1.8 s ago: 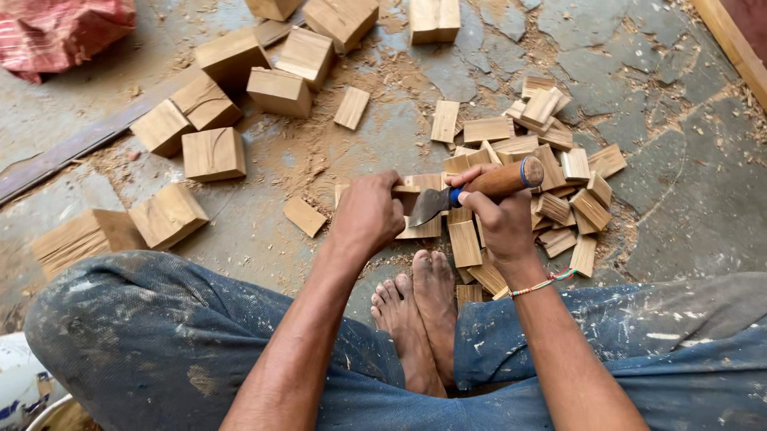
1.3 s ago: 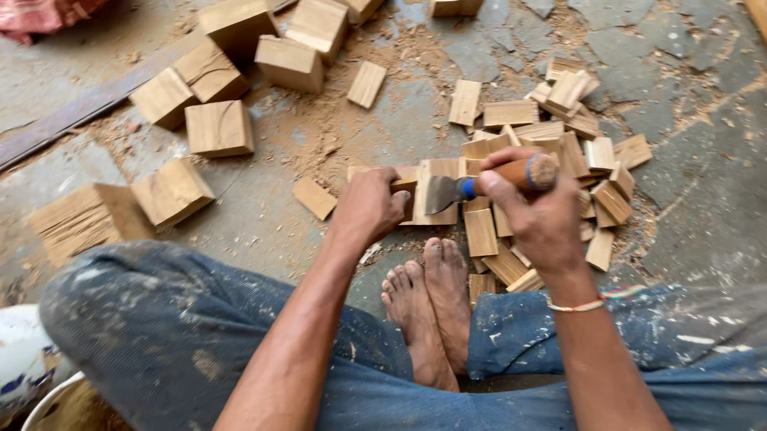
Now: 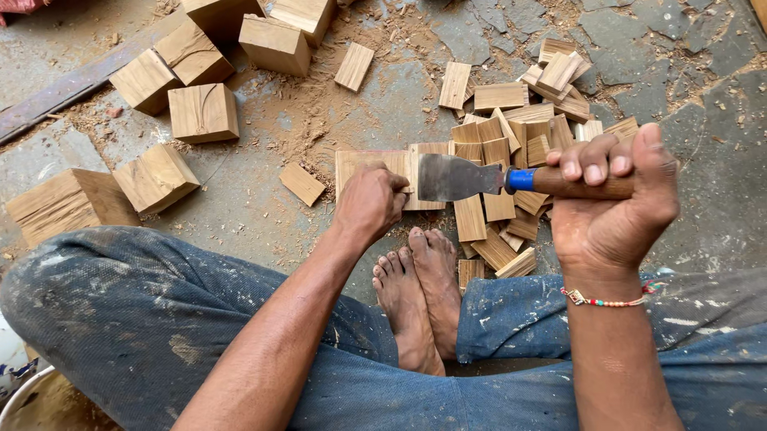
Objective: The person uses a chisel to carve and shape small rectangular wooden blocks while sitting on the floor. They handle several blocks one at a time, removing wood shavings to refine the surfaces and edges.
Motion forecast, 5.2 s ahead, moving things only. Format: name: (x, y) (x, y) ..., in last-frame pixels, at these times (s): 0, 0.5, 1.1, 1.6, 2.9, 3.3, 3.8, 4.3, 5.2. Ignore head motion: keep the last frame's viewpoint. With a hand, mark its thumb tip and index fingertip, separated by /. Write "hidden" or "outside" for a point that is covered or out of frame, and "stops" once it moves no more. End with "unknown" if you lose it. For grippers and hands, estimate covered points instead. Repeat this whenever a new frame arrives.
wooden-handled chisel with blue bands: (527, 181) (480, 173) (462, 167) (487, 162) (387, 121) (370, 115) (357, 109) (365, 107) (374, 107)
small thin rectangular wooden block: (403, 187) (397, 199) (388, 206) (387, 188) (363, 171) (358, 163) (356, 156) (353, 155) (341, 156)
left hand: (399, 193)/(403, 183) (379, 218)/(387, 187) (371, 193)/(384, 191) (380, 193)/(385, 185) (355, 178)/(362, 165) (350, 172)/(358, 162) (351, 163)/(355, 155) (351, 161)/(353, 152) (333, 161)/(340, 154)
right hand: (656, 139)/(625, 177) (493, 174)/(508, 139) (435, 160)/(459, 147) (490, 143)/(496, 139) (363, 118)/(377, 112) (335, 112)/(351, 107) (334, 109)/(352, 98) (338, 106)/(354, 100) (351, 108)/(364, 104)

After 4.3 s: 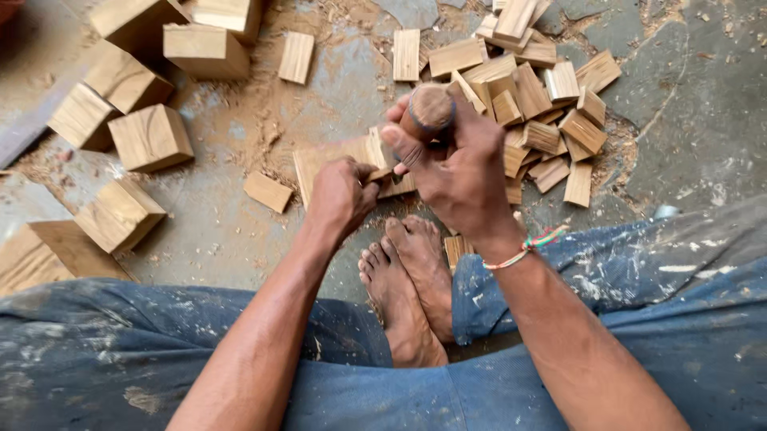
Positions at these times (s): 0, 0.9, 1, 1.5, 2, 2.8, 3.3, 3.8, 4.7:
wooden-handled chisel with blue bands: (421, 123) (425, 118) (424, 123) (400, 134) (371, 139) (404, 120) (394, 127) (368, 143) (362, 151)
small thin rectangular wooden block: (379, 175) (362, 177) (363, 179) (358, 180) (345, 183) (339, 182) (342, 181) (339, 183) (332, 188)
left hand: (378, 182)/(377, 170) (356, 187)/(360, 175) (361, 186)/(363, 167) (352, 190)/(356, 173) (352, 188)/(350, 182) (332, 191)/(335, 178) (337, 189)/(342, 172) (333, 193)/(336, 177) (333, 194)/(334, 178)
right hand: (382, 132)/(399, 115) (393, 127)/(407, 116) (391, 132)/(402, 121) (365, 147)/(375, 135) (347, 155)/(357, 137) (371, 127)/(379, 121) (360, 135)/(373, 123) (329, 155)/(339, 147) (335, 159)/(342, 149)

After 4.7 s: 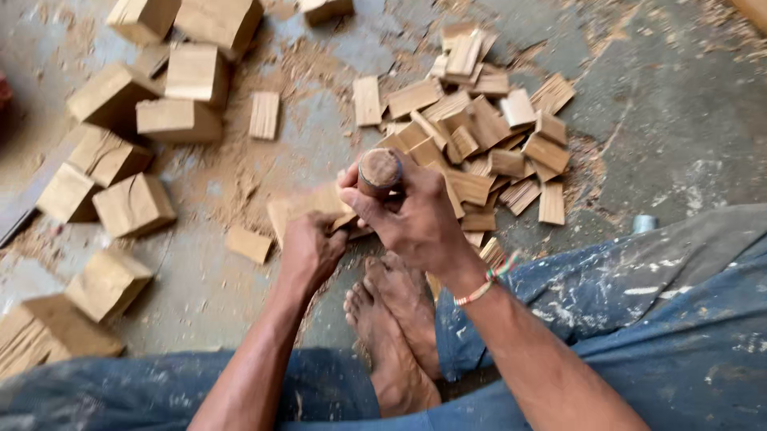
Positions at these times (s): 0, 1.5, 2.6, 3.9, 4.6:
wooden-handled chisel with blue bands: (376, 180) (381, 172) (371, 188) (346, 170) (320, 126)
small thin rectangular wooden block: (343, 221) (305, 205) (321, 190) (333, 195) (340, 190)
left hand: (344, 228)/(344, 211) (311, 192)/(299, 173) (313, 205)/(314, 193) (333, 213)/(332, 204) (335, 215)/(333, 210)
right hand: (347, 192)/(354, 180) (367, 168)/(372, 166) (347, 183)/(366, 181) (307, 157)/(319, 166) (275, 84)/(293, 110)

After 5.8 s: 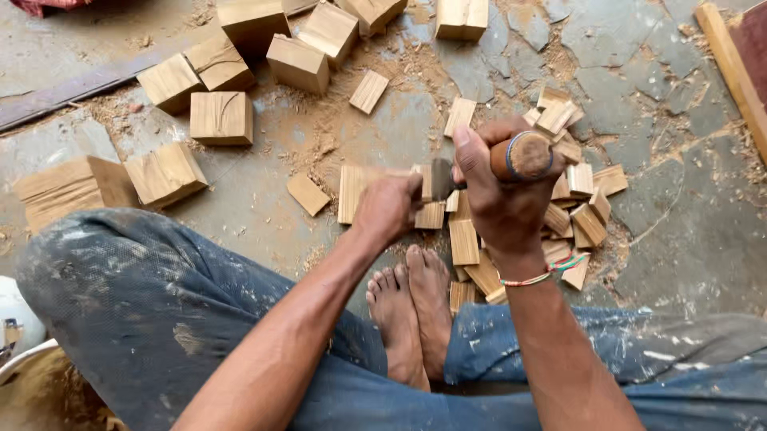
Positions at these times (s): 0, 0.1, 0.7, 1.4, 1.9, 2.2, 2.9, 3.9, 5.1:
wooden-handled chisel with blue bands: (491, 165) (493, 165) (506, 170) (517, 193) (519, 190) (493, 182) (489, 183) (536, 202) (527, 197)
small thin rectangular wooden block: (421, 186) (421, 184) (430, 188) (433, 191) (431, 191) (420, 195) (421, 196) (421, 202) (429, 205)
left hand: (416, 192)/(419, 193) (413, 196)/(418, 197) (422, 195)/(428, 193) (421, 204)/(428, 204) (416, 202)/(418, 202) (406, 212)/(417, 205) (414, 210)/(420, 206) (415, 219)/(414, 217) (422, 224)/(422, 217)
right hand: (465, 134)/(479, 153) (466, 134)/(479, 156) (467, 139)/(485, 162) (482, 156)/(493, 174) (479, 155)/(491, 169) (456, 151)/(471, 175) (462, 154)/(473, 172) (528, 166)/(541, 177) (499, 170)/(503, 191)

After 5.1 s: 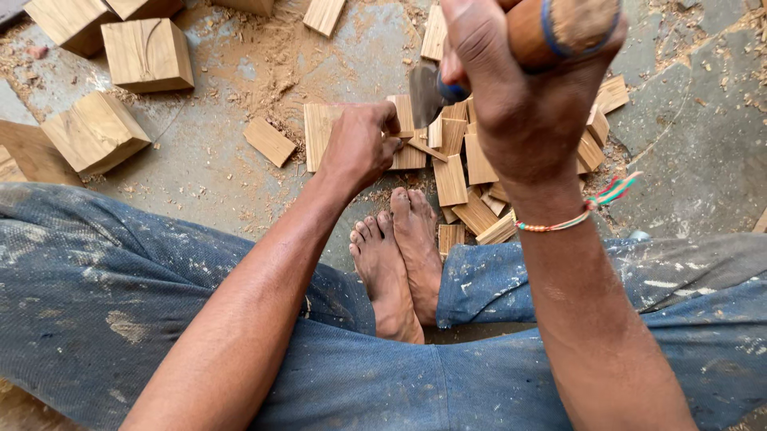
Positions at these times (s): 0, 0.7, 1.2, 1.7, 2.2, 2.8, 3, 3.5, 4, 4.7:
wooden-handled chisel with blue bands: (503, 54) (473, 61) (458, 74) (430, 122) (473, 72) (450, 76) (451, 75) (419, 65) (455, 63) (465, 88)
small thin rectangular wooden block: (400, 119) (397, 119) (388, 124) (381, 127) (387, 127) (383, 125) (380, 127) (373, 127) (385, 120) (380, 132)
left hand: (395, 142)/(393, 134) (391, 140)/(391, 133) (390, 133)/(401, 131) (371, 130)/(374, 124) (380, 145)/(384, 140) (381, 144)/(384, 140) (378, 147)/(380, 140) (371, 132)/(373, 134) (371, 134)/(379, 135) (377, 147)/(381, 144)
right hand: (464, 16)/(473, 51) (430, 13)/(435, 42) (418, 26)/(433, 48) (393, 93)/(407, 112) (432, 23)/(449, 59) (411, 32)/(421, 70) (411, 26)/(420, 61) (360, 40)/(381, 64) (379, 32)/(397, 61) (429, 33)/(439, 73)

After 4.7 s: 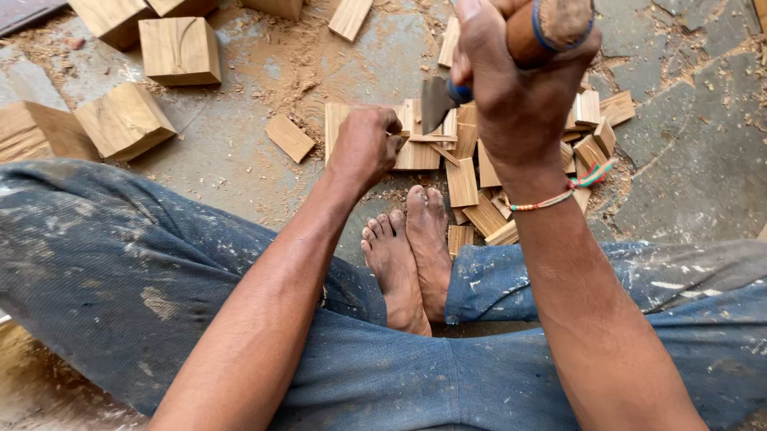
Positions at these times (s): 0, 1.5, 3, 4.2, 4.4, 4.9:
wooden-handled chisel with blue bands: (497, 62) (434, 64) (455, 61) (504, 94) (495, 77) (470, 71)
small thin rectangular wooden block: (400, 122) (398, 121) hidden (378, 135) (385, 135) (386, 130)
left hand: (396, 136)/(400, 134) (395, 137)/(396, 135) (390, 137)/(396, 129) (377, 137)/(389, 133) (385, 144)/(389, 137) (382, 142)/(385, 139)
right hand: (468, 9)/(474, 48) outside/(423, 21) (401, 29)/(426, 71) (481, 38)/(483, 74) (464, 23)/(457, 44) (420, 27)/(427, 55)

